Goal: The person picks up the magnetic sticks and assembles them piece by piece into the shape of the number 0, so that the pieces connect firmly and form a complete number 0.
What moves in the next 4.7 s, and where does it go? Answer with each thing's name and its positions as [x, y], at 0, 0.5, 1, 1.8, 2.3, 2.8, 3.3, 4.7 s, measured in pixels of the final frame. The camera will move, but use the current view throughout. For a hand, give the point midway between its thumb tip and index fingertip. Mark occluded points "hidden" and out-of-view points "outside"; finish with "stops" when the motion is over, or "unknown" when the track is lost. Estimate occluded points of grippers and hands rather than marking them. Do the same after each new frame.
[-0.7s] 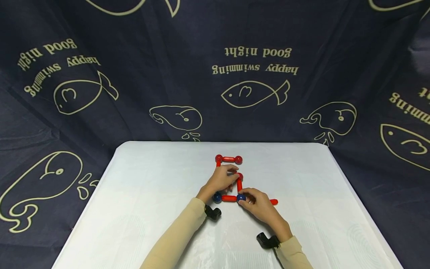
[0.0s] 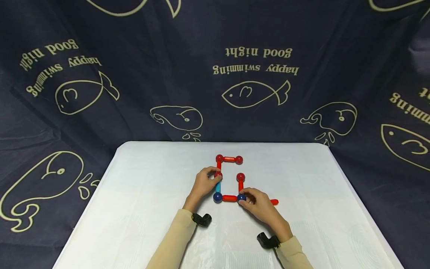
red magnetic stick: [273, 202] [273, 202] [273, 202] [273, 203] [272, 201] [261, 192] [257, 183] [240, 168]
right hand: [240, 200] [243, 200] [256, 199] [269, 205] [268, 203] [257, 194] [255, 185] [240, 163]

